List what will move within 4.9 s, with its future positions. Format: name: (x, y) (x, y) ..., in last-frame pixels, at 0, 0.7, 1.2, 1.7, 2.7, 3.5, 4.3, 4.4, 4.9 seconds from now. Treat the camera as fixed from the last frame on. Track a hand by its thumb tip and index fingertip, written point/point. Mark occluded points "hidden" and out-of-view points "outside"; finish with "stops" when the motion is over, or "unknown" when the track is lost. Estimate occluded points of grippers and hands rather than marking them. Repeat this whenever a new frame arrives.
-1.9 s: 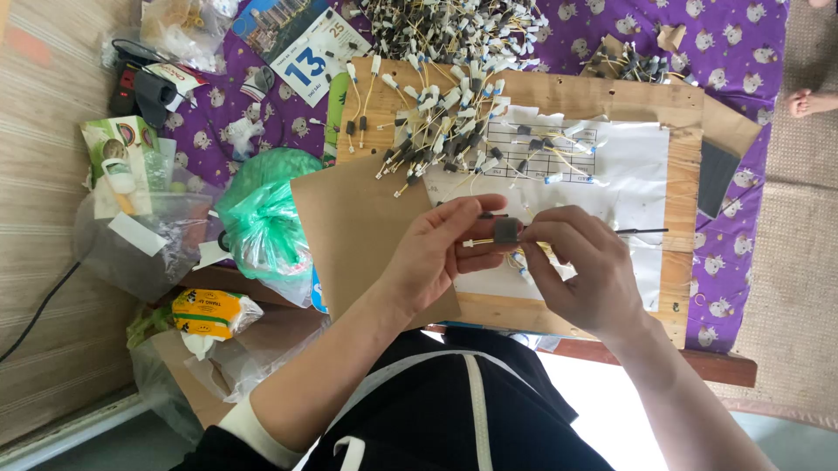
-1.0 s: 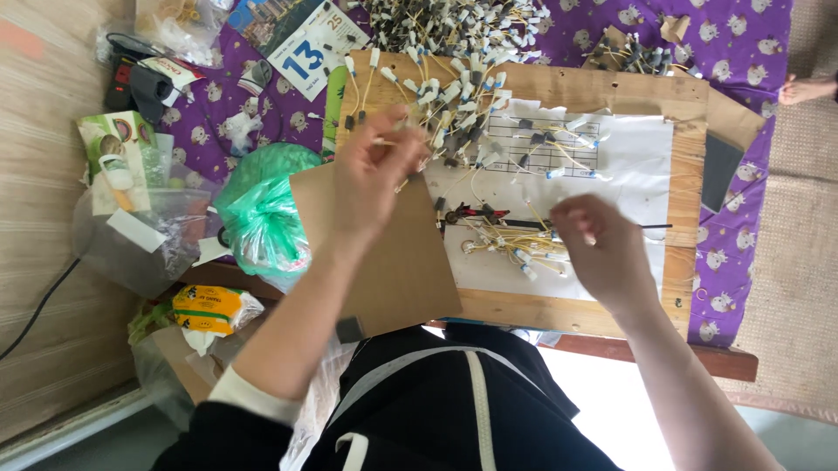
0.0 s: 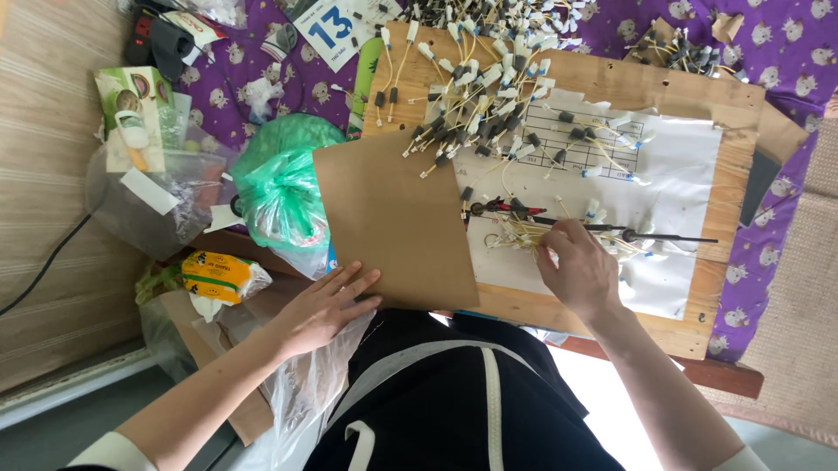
brown backing sheet with dark foam: (397, 222) (403, 199) (396, 210) stops
yellow wire with white connectors: hidden (562, 253) (563, 245) (553, 226) (528, 206) (531, 210) (547, 233) (542, 234) (538, 243)
small gray foam piece: (365, 299) (360, 275) hidden hidden (515, 214) (515, 212) (551, 251) (545, 242) (536, 245)
left hand: (350, 314)/(374, 301) (380, 253)/(390, 222) (353, 298)/(370, 270) (366, 332)/(332, 330) (513, 229)/(505, 228) (532, 220)/(532, 256) (538, 259)/(533, 219) (544, 254)/(528, 200) (522, 261)/(529, 193)
right hand: (542, 251)/(544, 248) (552, 246)/(550, 246) (549, 244)/(547, 239) (552, 235)/(550, 225) (536, 213)/(527, 199) (540, 212)/(532, 206) (556, 237)/(558, 242) (554, 237)/(554, 241) (544, 253)/(544, 259)

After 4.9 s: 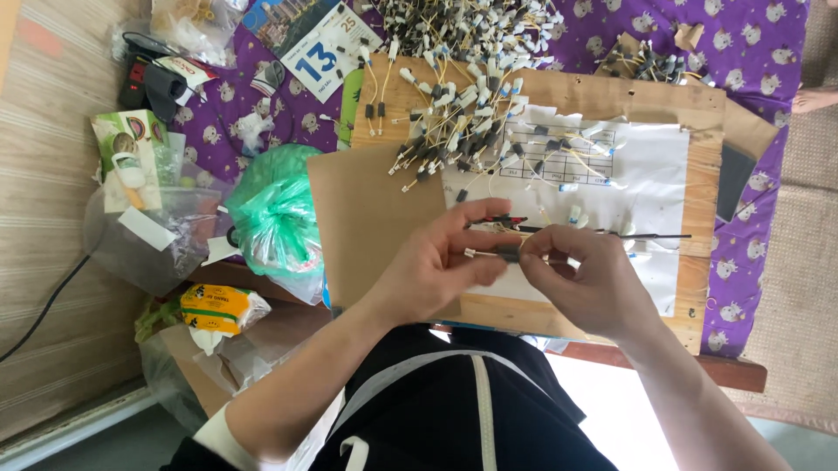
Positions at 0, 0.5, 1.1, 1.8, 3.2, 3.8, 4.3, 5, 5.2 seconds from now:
yellow wire with white connectors: (519, 253) (458, 167) hidden hidden hidden hidden hidden hidden hidden
yellow wire with white connectors: hidden hidden hidden (527, 226) (506, 217) (519, 220) (526, 238) (533, 268) (478, 127)
small gray foam piece: hidden hidden (337, 320) hidden (496, 220) (500, 210) (513, 239) hidden hidden
left hand: (503, 270)/(506, 206) (472, 161)/(474, 157) (328, 319)/(345, 295) (341, 342)/(323, 344) (500, 226)/(494, 231) (473, 206)/(519, 226) (528, 247)/(509, 201) (523, 269)/(540, 244) (489, 136)/(486, 128)
right hand: (525, 261)/(526, 267) (566, 209)/(565, 187) (547, 242)/(547, 224) (531, 222)/(518, 209) (515, 219)/(505, 212) (521, 222)/(520, 222) (532, 239)/(531, 242) (527, 263)/(514, 274) (572, 203)/(566, 185)

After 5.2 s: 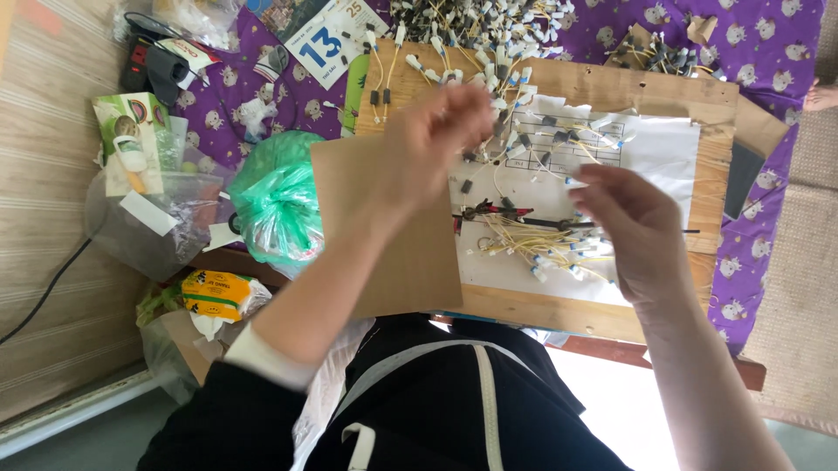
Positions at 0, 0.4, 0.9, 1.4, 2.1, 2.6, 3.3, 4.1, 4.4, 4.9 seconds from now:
brown backing sheet with dark foam: (390, 229) (399, 233) (376, 185) (382, 193) (388, 202) (242, 266) (402, 242) stops
bunch of foam-wrapped wires: (484, 105) (484, 105) (484, 105) (476, 107) (456, 58) outside hidden hidden hidden hidden
yellow wire with white connectors: hidden hidden hidden hidden hidden hidden (543, 234) (533, 214) (523, 215) (518, 210)
left hand: (498, 124)/(496, 116) (351, 158)/(331, 137) (286, 81)/(301, 84) unknown
right hand: (581, 195)/(575, 177) (529, 267)/(519, 258) (607, 151)/(594, 149) (494, 171)/(510, 169) (497, 76)/(505, 53) (564, 207)/(543, 214) (537, 239)/(532, 227) (538, 228)/(539, 220) (527, 215)/(528, 213) (526, 219)/(525, 210)

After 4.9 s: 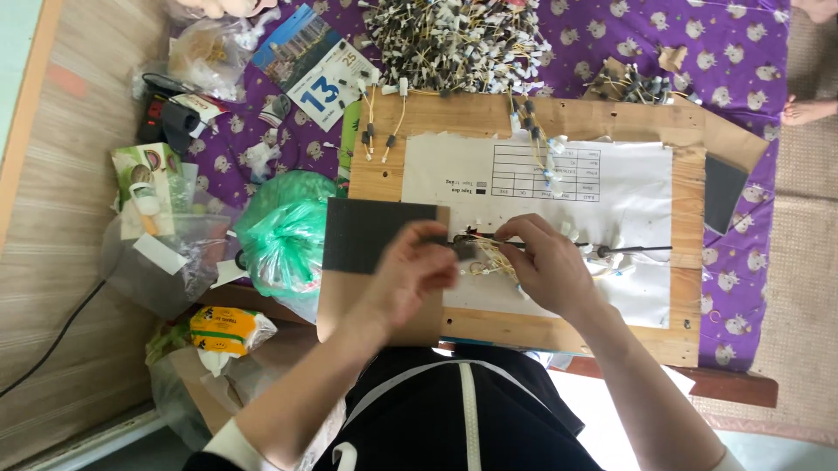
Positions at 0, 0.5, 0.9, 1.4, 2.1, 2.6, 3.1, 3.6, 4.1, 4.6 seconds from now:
yellow wire with white connectors: (498, 238) (499, 240) (499, 238) (502, 241) (506, 245) (511, 258) (466, 116) hidden hidden hidden
yellow wire with white connectors: hidden hidden hidden hidden hidden hidden hidden (523, 277) (510, 246) (502, 238)
small gray foam piece: (461, 250) (485, 251) (488, 242) (489, 244) (493, 245) (501, 257) (459, 133) hidden hidden hidden
small gray foam piece: hidden hidden hidden hidden hidden hidden hidden hidden (436, 255) (473, 256)
left hand: (452, 254)/(440, 232) (483, 262)/(476, 260) (488, 246)/(478, 251) (493, 255)/(492, 274) (505, 254)/(492, 209) (504, 275)/(513, 224) (437, 191)/(429, 161) (435, 261)/(440, 241) (439, 255)/(423, 245) (465, 260)/(460, 248)
right hand: (505, 247)/(503, 239) (508, 242)/(499, 229) (505, 243)/(498, 228) (509, 235)/(506, 235) (518, 249)/(516, 252) (520, 261)/(517, 269) (506, 273)/(505, 264) (510, 275)/(515, 275) (514, 253)/(512, 245) (509, 246)/(499, 229)

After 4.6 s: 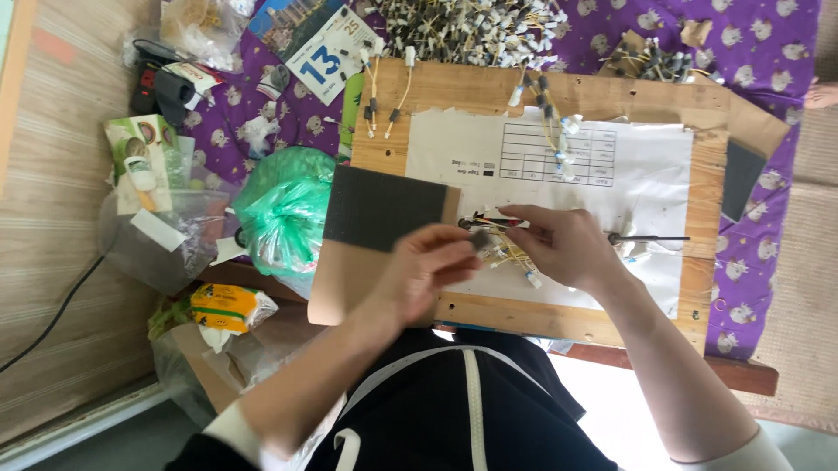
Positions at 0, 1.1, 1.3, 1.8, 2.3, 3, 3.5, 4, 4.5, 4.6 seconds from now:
yellow wire with white connectors: (511, 222) (512, 225) (517, 221) (518, 229) (517, 251) (491, 80) hidden hidden hidden hidden
yellow wire with white connectors: hidden hidden hidden hidden hidden hidden (516, 244) (511, 223) stops
small gray foam piece: (479, 241) (499, 229) (503, 207) (505, 226) (505, 247) (493, 99) hidden hidden hidden hidden
small gray foam piece: hidden hidden hidden hidden hidden hidden hidden (437, 251) (498, 239) (508, 243)
left hand: (473, 246)/(467, 233) (500, 228)/(497, 248) (473, 202)/(514, 228) (509, 236)/(503, 207) (514, 265)/(526, 205) (442, 246)/(443, 218) (431, 267)/(435, 258) (454, 265)/(431, 249) (490, 248)/(480, 238) (498, 249)/(491, 241)
right hand: (519, 232)/(509, 214) (523, 224)/(514, 220) (526, 223)/(519, 218) (530, 236)/(525, 236) (532, 250)/(526, 258) (508, 248)/(514, 242) (497, 252)/(503, 246) (518, 225)/(513, 215) stops

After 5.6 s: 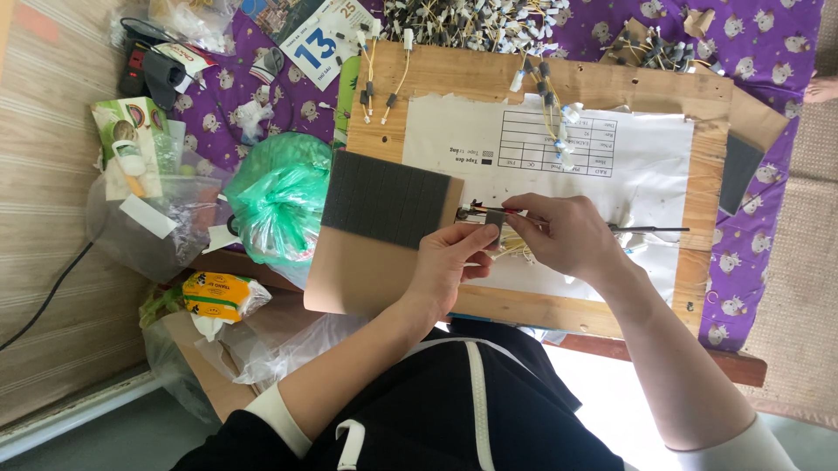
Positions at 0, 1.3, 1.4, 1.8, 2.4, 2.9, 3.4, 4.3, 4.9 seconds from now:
yellow wire with white connectors: (505, 213) (510, 222) (511, 224) (512, 242) hidden hidden hidden hidden hidden
yellow wire with white connectors: hidden hidden hidden hidden hidden hidden (487, 212) (502, 208) (511, 214)
small gray foam piece: (494, 222) (498, 222) (498, 221) (497, 240) hidden hidden hidden hidden hidden
small gray foam piece: hidden hidden hidden hidden hidden hidden (440, 178) (494, 218) (498, 215)
left hand: (497, 227)/(493, 231) (503, 228)/(497, 186) (488, 213)/(498, 186) (513, 253)/(525, 215) (428, 200)/(449, 181) (423, 209)/(429, 193) (438, 194)/(428, 182) (492, 226)/(486, 230) (491, 221)/(491, 238)
right hand: (516, 217)/(505, 207) (521, 227)/(515, 228) (523, 228)/(514, 228) (521, 242)/(518, 252) (510, 231)/(514, 226) (504, 244)/(508, 239) (490, 211)/(488, 208) (514, 211)/(502, 203) (520, 204)/(518, 204)

